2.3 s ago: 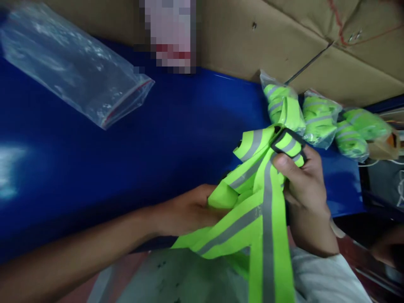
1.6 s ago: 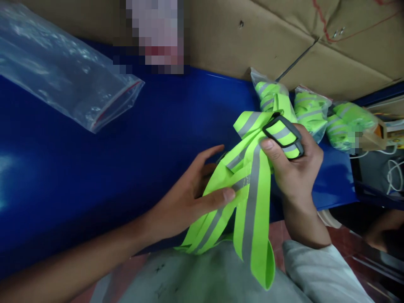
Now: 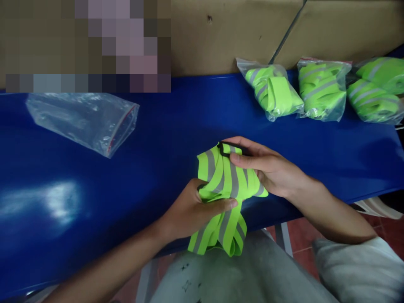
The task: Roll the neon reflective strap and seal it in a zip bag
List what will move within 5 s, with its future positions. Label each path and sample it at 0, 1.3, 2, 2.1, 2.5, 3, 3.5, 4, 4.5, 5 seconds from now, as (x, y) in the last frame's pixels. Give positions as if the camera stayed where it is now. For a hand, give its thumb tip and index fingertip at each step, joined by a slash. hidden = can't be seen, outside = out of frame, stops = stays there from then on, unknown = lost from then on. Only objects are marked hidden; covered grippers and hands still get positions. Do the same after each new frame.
neon green reflective strap: (226, 185) (228, 175) (217, 178) (214, 179) (216, 178) (218, 183) (221, 180) (231, 155) (234, 142) (232, 149)
left hand: (238, 200)/(235, 193) (237, 210)/(231, 203) unknown
right hand: (224, 157)/(218, 144) (236, 151)/(229, 152) (228, 165)/(216, 144) (227, 179)/(211, 148) (210, 200)/(208, 151) (226, 163)/(217, 143) (237, 147)/(221, 142) (258, 115)/(237, 111) (273, 99)/(247, 108) (281, 98)/(244, 113)

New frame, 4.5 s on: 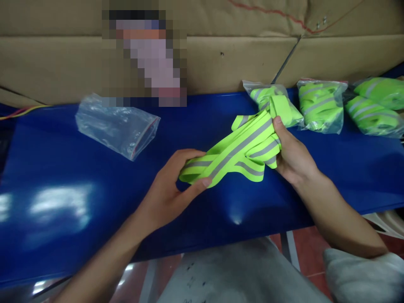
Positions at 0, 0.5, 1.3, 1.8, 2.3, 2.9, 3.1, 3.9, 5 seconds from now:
neon green reflective strap: (240, 150) (238, 156) (240, 157) (244, 169) (240, 173) (236, 170) (232, 168) (240, 167) (240, 185)
left hand: (209, 175)/(204, 155) (196, 179)/(187, 170) (192, 173)/(189, 171) (256, 194)/(231, 138) (248, 202)/(244, 187) (237, 187)/(236, 191) (239, 187)/(239, 190) (246, 196)/(233, 192) (224, 185)/(218, 187)
right hand: (274, 114)/(252, 121) (280, 114)/(249, 125) (275, 120)/(252, 121) (261, 136)/(243, 133) (257, 143)/(240, 139) (253, 148)/(237, 146) (235, 181)/(232, 142) (241, 178)/(230, 159) (244, 193)/(231, 172)

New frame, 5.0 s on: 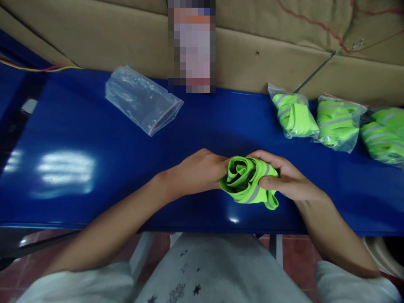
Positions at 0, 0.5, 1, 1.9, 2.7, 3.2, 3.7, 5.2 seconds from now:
neon green reflective strap: (249, 179) (249, 171) (248, 173) (253, 186) (258, 180) (254, 167) (256, 170) (258, 172)
clear plastic zip bag: (143, 101) (143, 101) (143, 101) (143, 101) (143, 101) (146, 116) (148, 128) (207, 128)
left hand: (232, 177)/(225, 178) (233, 185)/(242, 166) (233, 162)/(233, 156) (233, 170)/(241, 167) (230, 165)/(244, 158) unknown
right hand: (256, 185)/(243, 165) (260, 172)/(256, 166) (256, 179)/(247, 163) (265, 198)/(244, 170) (264, 196)/(244, 168) (254, 174)/(245, 159) (256, 179)/(245, 160) (256, 173)/(242, 154)

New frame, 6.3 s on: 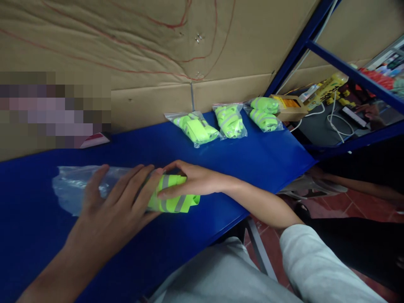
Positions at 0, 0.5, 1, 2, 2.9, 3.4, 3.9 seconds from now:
neon green reflective strap: (173, 194) (171, 194) (169, 188) (166, 179) (163, 175) (169, 175) (169, 179)
clear plastic zip bag: (98, 189) (98, 193) (100, 187) (110, 178) (99, 173) (103, 177) (130, 181)
left hand: (160, 198)/(161, 169) (161, 198)/(161, 168) (166, 192)/(161, 164) (176, 189)/(155, 158) (165, 185)/(161, 150) (172, 181)/(170, 153) (178, 181)/(170, 158)
right hand: (154, 200)/(159, 175) (154, 196)/(169, 183) (157, 204)/(168, 180) (157, 179)/(167, 172) (164, 180)/(163, 170) (159, 186)/(160, 172) (165, 183)/(171, 183)

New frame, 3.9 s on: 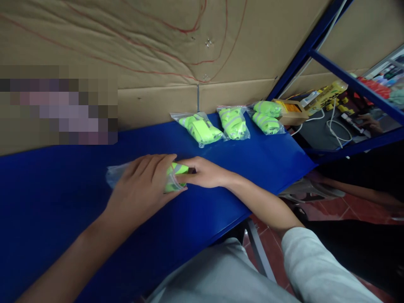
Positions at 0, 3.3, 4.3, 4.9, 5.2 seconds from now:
neon green reflective strap: (174, 177) (145, 211) (159, 223) (165, 222) (163, 221)
clear plastic zip bag: (142, 176) (145, 210) (161, 223) (167, 221) (164, 217)
right hand: (171, 181)/(176, 182) (178, 181)/(178, 178) (178, 181)/(185, 181) (179, 181)/(188, 174) (183, 181)/(186, 172)

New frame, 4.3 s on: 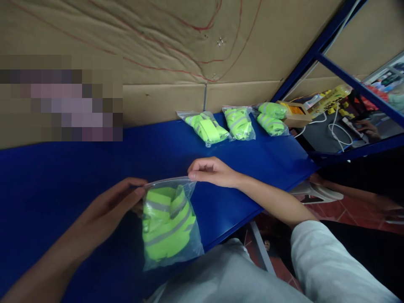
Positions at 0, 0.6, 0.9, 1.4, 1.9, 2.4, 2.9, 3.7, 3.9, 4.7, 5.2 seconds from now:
neon green reflective strap: (167, 222) (174, 221) (173, 220) (183, 223) (185, 229) (188, 227) (193, 228) (195, 214) (194, 218) (194, 222) (198, 223)
clear plastic zip bag: (169, 222) (176, 220) (174, 216) (184, 220) (188, 227) (189, 224) (194, 225) (195, 212) (195, 215) (195, 220) (200, 222)
left hand: (149, 187)/(150, 187) (152, 193)/(141, 189) (147, 192)/(138, 185) (168, 193)/(167, 201) (179, 192)/(178, 198) (170, 197)/(170, 204) (180, 196)/(181, 201) (164, 191)/(163, 188) (168, 193)/(167, 194) (181, 191)/(179, 197) (187, 191)/(188, 196)
right hand: (187, 179)/(193, 180) (188, 180)/(196, 173) (193, 180)/(195, 171) (194, 188)/(198, 186) (187, 196)/(193, 193) (195, 188)/(201, 188) (192, 196)/(194, 194) (201, 181)/(205, 178) (200, 183)/(203, 181) (194, 190)/(201, 187) (194, 193)/(196, 193)

